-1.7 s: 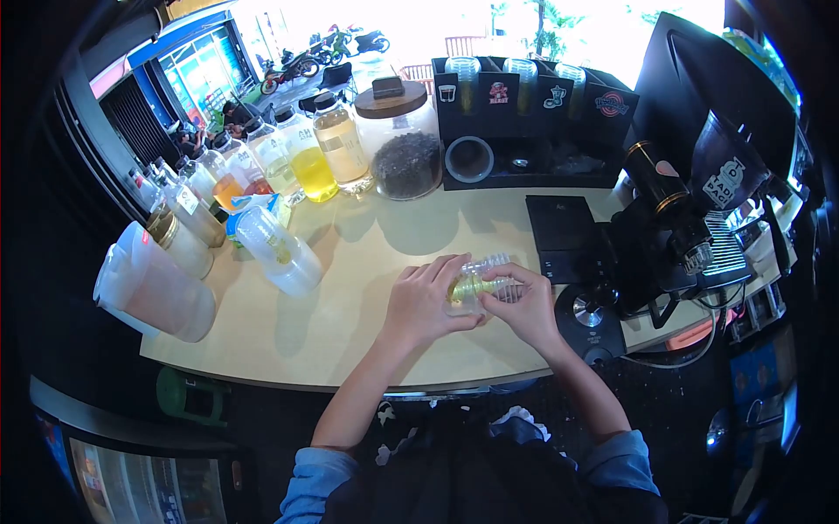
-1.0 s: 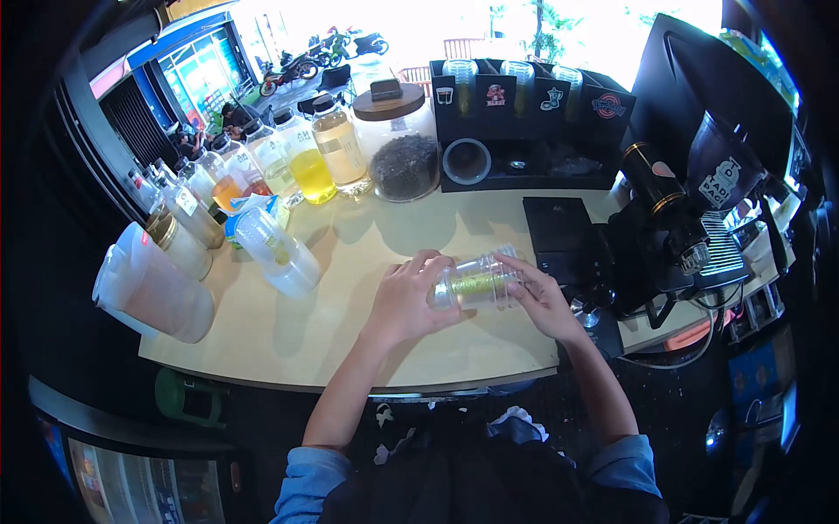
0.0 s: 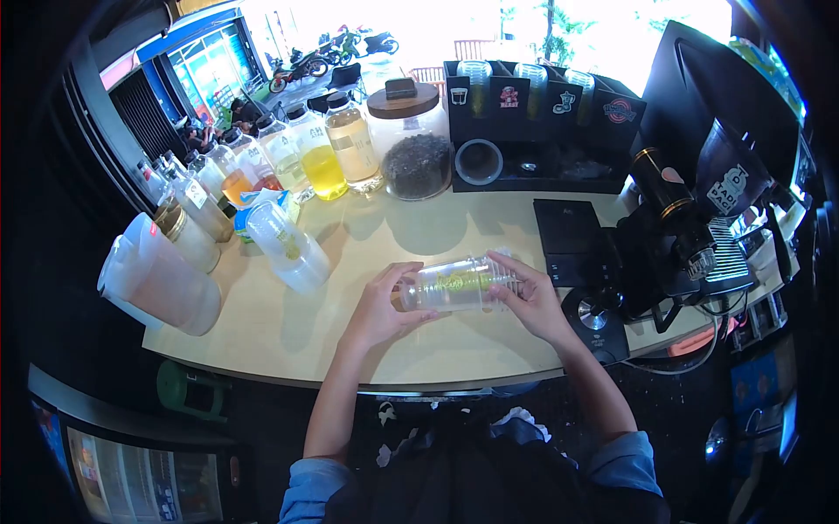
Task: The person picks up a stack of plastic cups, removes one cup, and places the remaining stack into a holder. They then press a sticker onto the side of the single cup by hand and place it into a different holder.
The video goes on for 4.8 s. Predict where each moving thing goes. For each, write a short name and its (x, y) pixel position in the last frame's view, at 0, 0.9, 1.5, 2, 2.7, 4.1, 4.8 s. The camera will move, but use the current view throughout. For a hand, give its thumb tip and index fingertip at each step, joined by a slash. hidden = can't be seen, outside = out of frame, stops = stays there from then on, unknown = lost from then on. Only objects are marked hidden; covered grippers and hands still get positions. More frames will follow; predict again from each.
stack of clear plastic cups: (455, 284) (455, 247) (444, 24) (473, 42) (475, 64) stops
stack of clear plastic cups: (281, 240) (281, 240) (281, 240) (281, 240) (281, 240) (282, 239) (303, 183)
left hand: (434, 316)/(419, 266) (429, 245)/(396, 226) (441, 5)/outside (485, 32)/(463, 6) (483, 75)/(473, 45) (308, 287)/(279, 239) (265, 252)/(225, 227)
right hand: (491, 289)/(487, 255) (486, 259)/(515, 213) (503, 97)/(529, 61) (505, 125)/(515, 82) (503, 142)/(509, 97) (286, 285)/(291, 233) (315, 241)/(326, 171)

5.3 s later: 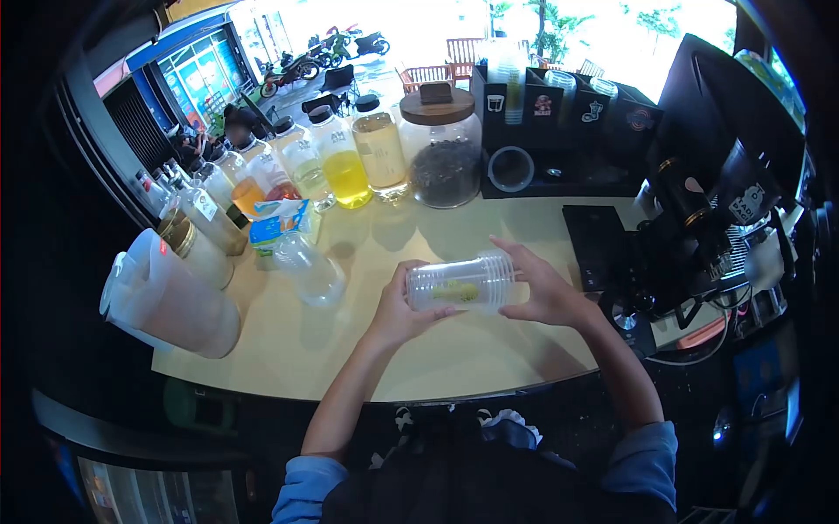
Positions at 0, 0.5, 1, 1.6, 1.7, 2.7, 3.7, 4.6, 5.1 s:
stack of clear plastic cups: (460, 284) (506, 299) (514, 295) (514, 294) (512, 293) (512, 287) (505, 301) (505, 303) (516, 305)
left hand: (455, 313)/(431, 266) (494, 323)/(472, 263) (510, 291)/(498, 278) (502, 322)/(491, 271) (499, 324)/(485, 275) (486, 308)/(484, 280) (519, 323)/(515, 273) (535, 331)/(515, 276) (531, 330)/(517, 282)
right hand: (503, 315)/(492, 250) (533, 300)/(528, 285) (550, 289)/(538, 275) (546, 314)/(540, 299) (546, 314)/(540, 301) (544, 318)/(535, 301) (552, 308)/(554, 300) (540, 303)/(538, 289) (543, 309)/(544, 284)

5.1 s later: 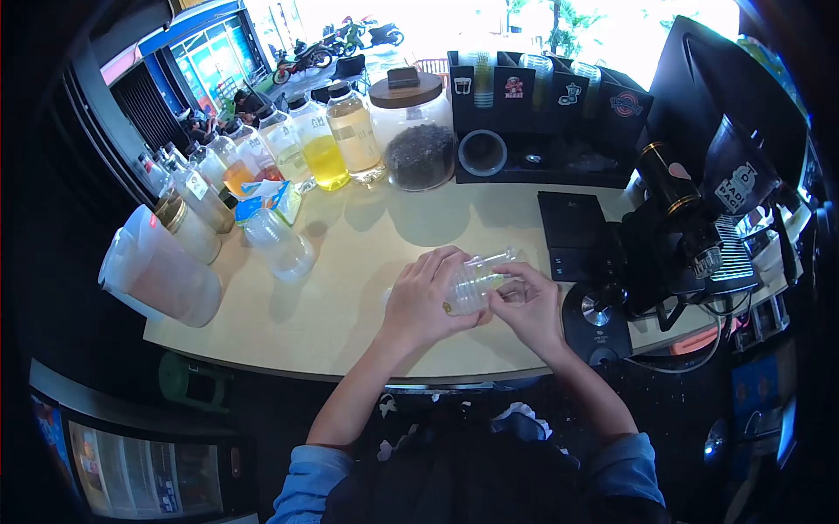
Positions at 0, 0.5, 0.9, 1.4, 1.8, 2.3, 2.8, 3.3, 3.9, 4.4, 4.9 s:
left hand: (478, 314)/(464, 262) (473, 307)/(458, 261) (471, 314)/(464, 269) (471, 314)/(466, 272) (474, 324)/(459, 258) (461, 305)/(456, 256) stops
right hand: (492, 293)/(494, 266) (514, 290)/(511, 261) (513, 281)/(504, 246) (503, 290)/(496, 251) (485, 299)/(481, 276) (504, 289)/(501, 263) (515, 281)/(508, 248) (503, 279)/(500, 241) (513, 271)/(504, 251) (515, 278)/(517, 270) (516, 284)/(512, 264)

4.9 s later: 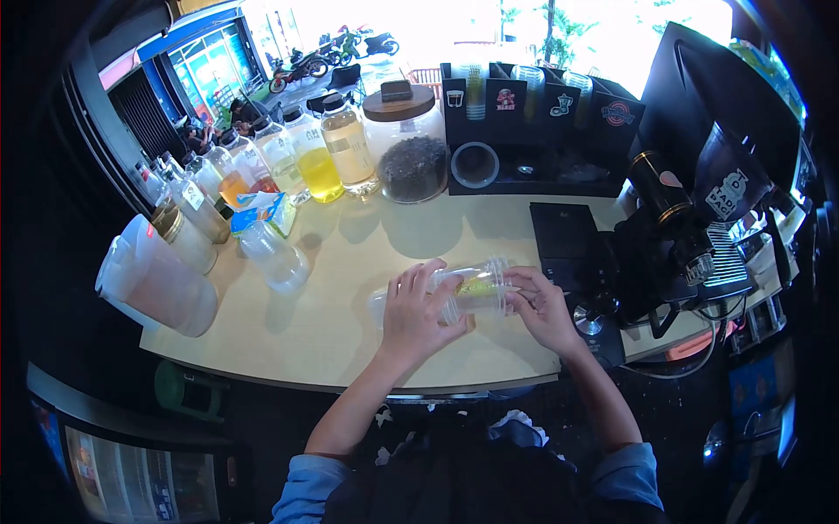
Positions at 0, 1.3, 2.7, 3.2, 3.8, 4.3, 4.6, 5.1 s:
stack of clear plastic cups: (446, 293) (445, 293) (439, 293) (439, 291) (445, 289) (450, 287) (448, 271) (452, 186)
left hand: (458, 317)/(457, 280) (458, 325)/(441, 267) (457, 327)/(443, 258) (414, 307)/(407, 282) (409, 280)/(415, 289) (412, 276)/(418, 292) (406, 261)/(410, 272) (426, 190)/(408, 180)
right hand: (508, 296)/(503, 275) (482, 305)/(486, 284) (470, 304)/(466, 270) (478, 292)/(476, 266) (479, 292)/(478, 265) (479, 290)/(480, 259) (474, 285)/(499, 240) (492, 217)/(495, 193)

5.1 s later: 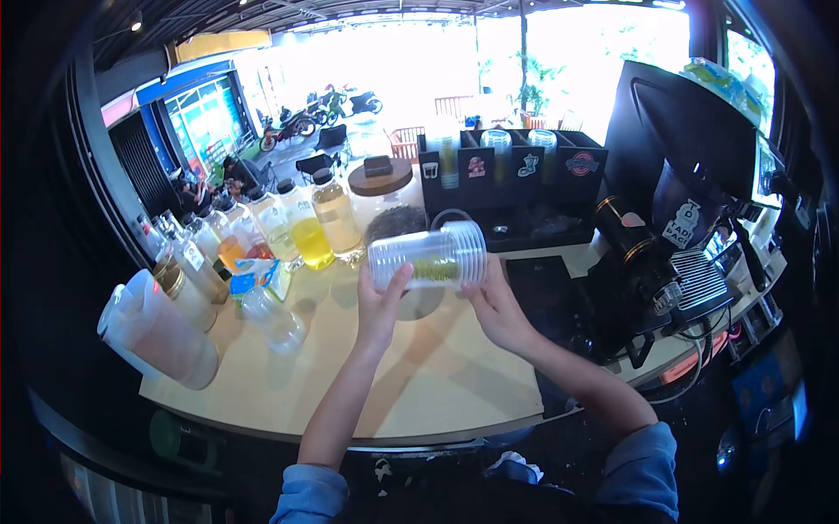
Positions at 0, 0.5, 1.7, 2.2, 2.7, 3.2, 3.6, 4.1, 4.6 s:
stack of clear plastic cups: (427, 257) (484, 90) (495, 131) stops
stack of clear plastic cups: (274, 320) (274, 320) (274, 320) (274, 320) (268, 320) (256, 320) (258, 318) (261, 323) (256, 340)
left hand: (405, 262)/(390, 253) (493, 80)/(450, 53) (509, 148)/(482, 116) (418, 247)/(420, 231) (258, 334)/(242, 317) (263, 322)/(258, 308) (253, 319)/(248, 305) (268, 328)/(257, 313) (283, 359)/(261, 319)
right hand: (464, 282)/(466, 260) (501, 216)/(518, 177) (511, 251)/(518, 215) (432, 274)/(442, 270) (284, 356)/(294, 310) (299, 324)/(307, 316) (289, 339)/(289, 319) (297, 322)/(297, 318) (296, 348)/(297, 343)

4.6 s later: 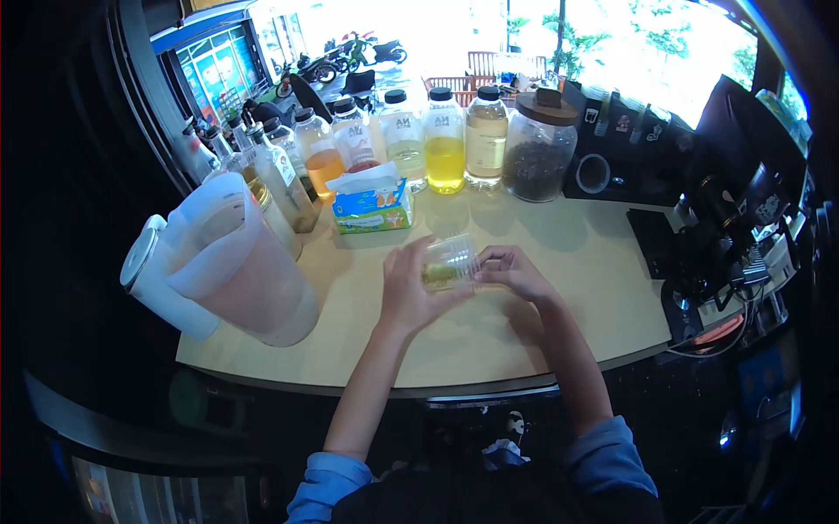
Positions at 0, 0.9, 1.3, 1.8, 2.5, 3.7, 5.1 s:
stack of clear plastic cups: (438, 266) (622, 258) (644, 263) (639, 269) (635, 271) stops
left hand: (467, 290)/(432, 240) (630, 291)/(612, 240) (645, 291)/(633, 248) (631, 290)/(625, 256) (629, 290)/(625, 258) (632, 293)/(626, 257) (630, 306)/(621, 255)
right hand: (477, 276)/(474, 270) (640, 265)/(635, 252) (647, 274)/(644, 264) (658, 261)/(647, 252) (653, 273)/(645, 256) (653, 274)/(649, 262) (637, 285)/(634, 267)

